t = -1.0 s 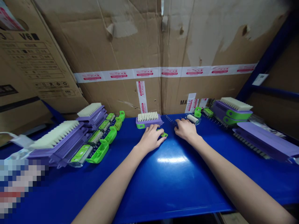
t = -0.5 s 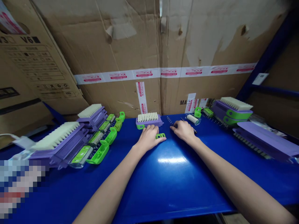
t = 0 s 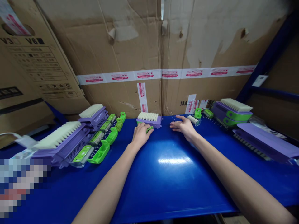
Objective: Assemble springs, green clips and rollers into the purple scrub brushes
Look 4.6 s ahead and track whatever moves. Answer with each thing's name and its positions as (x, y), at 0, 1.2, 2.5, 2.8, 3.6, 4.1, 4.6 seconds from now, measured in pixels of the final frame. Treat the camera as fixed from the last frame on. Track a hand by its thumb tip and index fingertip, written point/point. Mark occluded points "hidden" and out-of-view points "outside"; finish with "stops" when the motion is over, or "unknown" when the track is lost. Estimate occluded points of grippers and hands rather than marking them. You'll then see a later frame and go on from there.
small green clip: (149, 129) (157, 130) (156, 130) (155, 131) (156, 129) stops
metal coil spring: (172, 117) (170, 114) (177, 121) (175, 122) (172, 120) (174, 122) (174, 123)
left hand: (153, 129)/(151, 131) (164, 129)/(164, 130) (164, 130)/(162, 127) (161, 128)/(162, 127) (162, 131)/(161, 124) (163, 131)/(161, 123) (159, 128)/(160, 121)
right hand: (172, 123)/(174, 117) (167, 119)/(163, 120) (164, 129)/(164, 119) (165, 130)/(163, 119) (163, 131)/(163, 121) (163, 129)/(164, 121) (161, 128)/(163, 124)

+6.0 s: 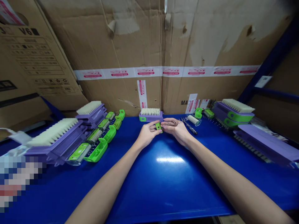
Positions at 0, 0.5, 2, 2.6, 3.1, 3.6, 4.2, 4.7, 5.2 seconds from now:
metal coil spring: (175, 123) (175, 123) (170, 127) (171, 129) (169, 130) (173, 125) (175, 124) (170, 125) (167, 127)
left hand: (165, 132)/(160, 121) (163, 129)/(159, 119) (160, 130)/(161, 121) (160, 131)/(162, 122) (161, 131)/(162, 123) (160, 129)/(159, 120) (161, 126)/(159, 119) (160, 130)/(159, 121) (161, 130)/(160, 121)
right hand: (164, 128)/(164, 120) (162, 128)/(164, 121) (162, 131)/(161, 127) (163, 131)/(162, 127) (163, 130)/(161, 127) (161, 129)/(162, 123) (161, 129)/(162, 120) (162, 130)/(160, 122) (161, 131)/(158, 122)

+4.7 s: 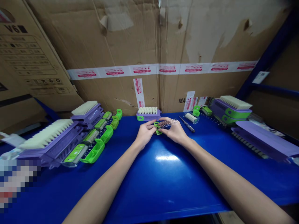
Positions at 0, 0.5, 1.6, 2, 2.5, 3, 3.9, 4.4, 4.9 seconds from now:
metal coil spring: (167, 123) (165, 126) (166, 129) (164, 128) (161, 130) (167, 126) (165, 127) (158, 127) (164, 125)
left hand: (158, 129)/(157, 120) (159, 129)/(157, 120) (159, 128)/(160, 121) (159, 129)/(161, 121) (159, 130)/(161, 121) (160, 132)/(165, 122) (162, 135)/(163, 122) (162, 138)/(162, 121) (164, 135)/(161, 122)

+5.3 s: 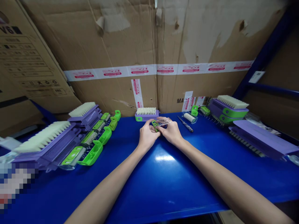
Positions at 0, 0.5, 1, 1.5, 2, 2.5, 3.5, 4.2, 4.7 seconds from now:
purple scrub brush: (147, 114) (147, 114) (147, 114) (147, 114) (147, 114) (147, 114) (146, 120) stops
small green clip: (156, 126) (154, 128) (156, 131) (156, 131) (158, 124) (170, 115) hidden (177, 118) (167, 118)
metal coil spring: (163, 122) (160, 117) (157, 121) (157, 121) (151, 117) (161, 114) hidden (168, 120) (163, 122)
left hand: (159, 132)/(156, 121) (158, 133)/(153, 127) (162, 134)/(151, 127) (157, 129)/(153, 128) (156, 120)/(156, 127) (154, 124)/(151, 120) (147, 126)/(142, 116) (146, 126)/(142, 115) (147, 126)/(144, 117)
right hand: (158, 126)/(156, 120) (156, 131)/(156, 118) (164, 119)/(164, 115) (171, 118)/(168, 120) (156, 128)/(155, 119) (167, 117)/(168, 113) unknown

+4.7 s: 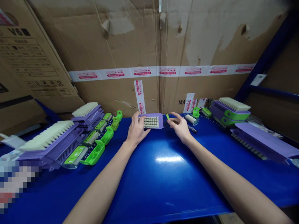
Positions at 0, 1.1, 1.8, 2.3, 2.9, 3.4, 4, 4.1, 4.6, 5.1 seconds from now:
white roller: (190, 119) (190, 119) (190, 119) (190, 119) (190, 119) (187, 116) (186, 111) (184, 110) (179, 115) (174, 119)
clear plastic cover: (194, 123) (194, 123) (194, 123) (194, 123) (194, 123) (191, 119) (186, 115) (184, 114) (177, 121) (179, 121)
right hand: (168, 120)/(170, 113) (166, 122)/(169, 113) (165, 122)/(166, 119) (165, 121)/(162, 122) (167, 120)/(163, 121) (182, 114)/(180, 111) (188, 111)/(188, 111) (187, 109)/(186, 110) (176, 121)/(178, 116) (180, 114)/(178, 108)

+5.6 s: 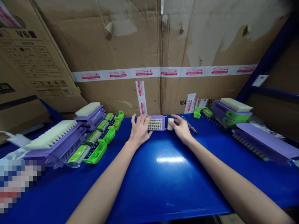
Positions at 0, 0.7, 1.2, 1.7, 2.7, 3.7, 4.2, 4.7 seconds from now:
white roller: (171, 124) (169, 124) (169, 123) (168, 122) (168, 125) (162, 117) (164, 119) (164, 118)
right hand: (169, 121)/(170, 115) (168, 121)/(170, 115) (167, 121)/(170, 114) (167, 121)/(168, 110) (169, 117)/(164, 121) (177, 115)/(170, 109) unknown

